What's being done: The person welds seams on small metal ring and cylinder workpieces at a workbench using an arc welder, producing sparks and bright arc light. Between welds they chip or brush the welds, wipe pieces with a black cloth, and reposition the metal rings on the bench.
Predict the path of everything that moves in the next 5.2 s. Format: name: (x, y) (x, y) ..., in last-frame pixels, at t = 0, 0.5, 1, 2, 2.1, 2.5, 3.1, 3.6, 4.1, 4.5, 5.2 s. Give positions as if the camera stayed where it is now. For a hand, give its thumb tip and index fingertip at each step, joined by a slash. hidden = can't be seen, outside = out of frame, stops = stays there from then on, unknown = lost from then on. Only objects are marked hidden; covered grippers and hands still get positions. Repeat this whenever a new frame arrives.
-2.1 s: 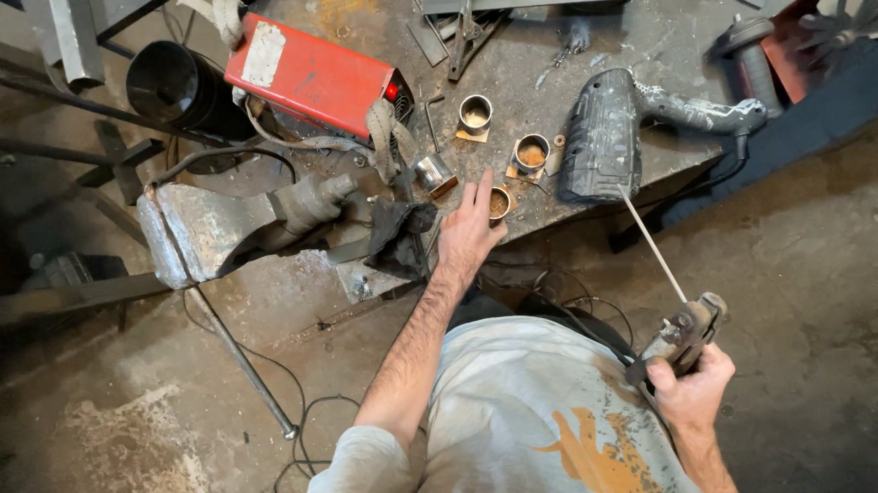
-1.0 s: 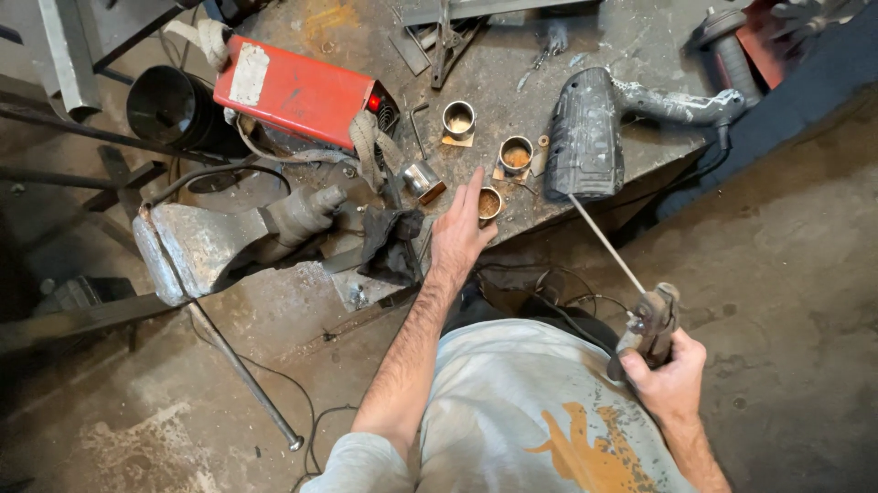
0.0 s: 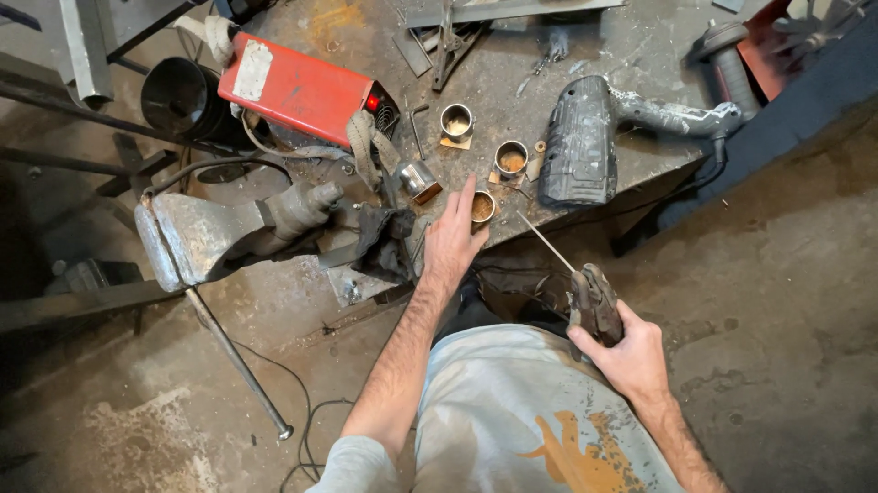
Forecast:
welding electrode holder with rod: (594, 307) (594, 308) (597, 305) (605, 291) (606, 289) (609, 285) (620, 275) (608, 259) (609, 251) (605, 251) (599, 244)
black cloth: (384, 242) (378, 228) (415, 225) (425, 237) (425, 237) (428, 238) (430, 235) (431, 238) (431, 238) (430, 239) (424, 236)
left hand: (487, 232)/(467, 175) (398, 247)/(377, 227) (465, 221)/(462, 198) (496, 225)/(484, 216) (497, 225)/(485, 216) (500, 225)/(484, 202) (498, 218)/(475, 181) (498, 220)/(482, 189) (497, 219)/(489, 201) (499, 220)/(480, 183) (486, 205)/(478, 172)
right hand: (574, 330)/(593, 310) (574, 331)/(593, 310) (579, 330)/(597, 306) (587, 316)/(601, 296) (589, 314)/(602, 292) (591, 310)/(611, 286) (602, 303)/(619, 284) (598, 283)/(604, 265) (598, 277)/(603, 259) (595, 276)/(600, 258) (590, 270)/(597, 251)

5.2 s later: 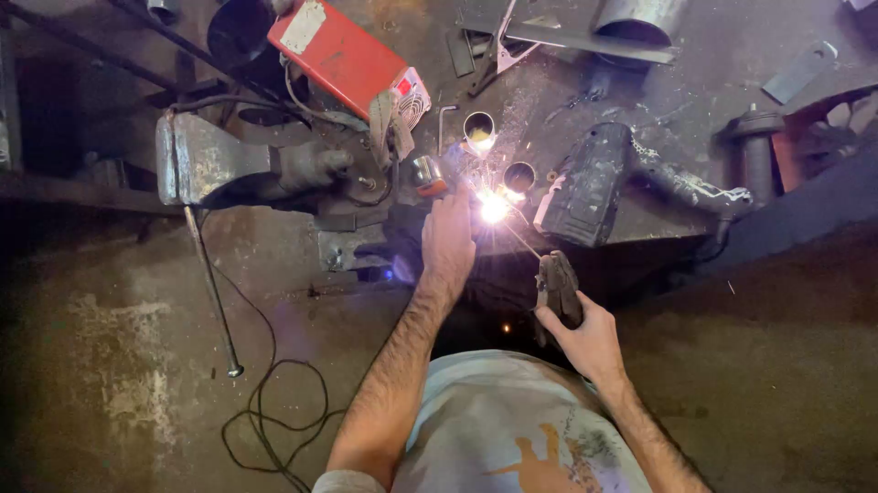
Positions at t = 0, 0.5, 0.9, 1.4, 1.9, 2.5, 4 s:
welding electrode holder with rod: (557, 289) (556, 291) (557, 293) (569, 299) (565, 298) (562, 296) (577, 306)
right hand: (539, 310)/(555, 295) (539, 313)/(552, 300) (540, 314)/(551, 300) (550, 320)/(564, 299) (546, 318)/(560, 301) (545, 317)/(559, 301) (555, 328)/(570, 302)

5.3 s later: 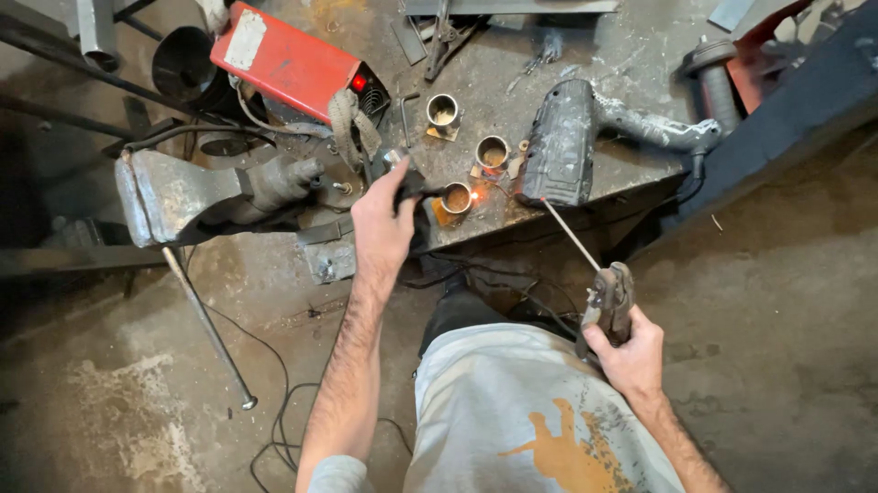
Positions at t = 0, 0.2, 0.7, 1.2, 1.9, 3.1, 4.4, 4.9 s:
welding electrode holder with rod: (610, 304) (566, 319) (424, 342) (409, 323) (402, 312) (409, 303) stops
black cloth: (409, 199) (405, 203) (294, 207) (309, 196) (320, 244) stops
left hand: (410, 199)/(407, 160) (381, 202)/(388, 162) (177, 213)/(164, 190) (261, 180)/(221, 141) (275, 214)/(268, 182) (365, 267)/(384, 239) stops
right hand: (589, 326)/(599, 307) (546, 342)/(559, 319) (403, 354)/(437, 341) (386, 335)/(422, 333) (384, 322)/(418, 322) (388, 318)/(424, 316) stops

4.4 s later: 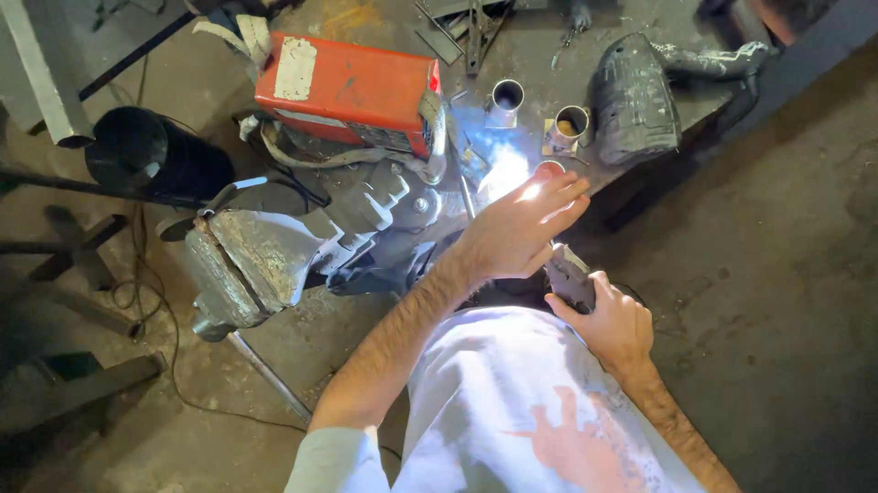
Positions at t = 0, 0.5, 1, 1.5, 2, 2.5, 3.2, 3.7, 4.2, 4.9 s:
welding electrode holder with rod: (571, 279) (570, 278) (568, 291) (570, 287) (571, 286) (584, 295) (637, 277) (700, 269) (718, 235) (649, 209)
left hand: (551, 248)/(582, 199) (551, 246)/(578, 197) (491, 222)/(516, 166) (470, 225)/(494, 168) (471, 228)/(495, 170) (473, 230)/(487, 170) (517, 224)/(516, 167) (478, 265)/(467, 237) (519, 250)/(510, 228) (511, 206)/(486, 166)
right hand: (551, 299)/(591, 288) (550, 298)/(589, 286) (549, 306)/(588, 292) (553, 305)/(590, 292) (554, 304)/(591, 293) (565, 311)/(601, 296) (619, 296)/(651, 270) (680, 291)/(701, 258) (723, 260)/(721, 217) (675, 220)/(671, 185)

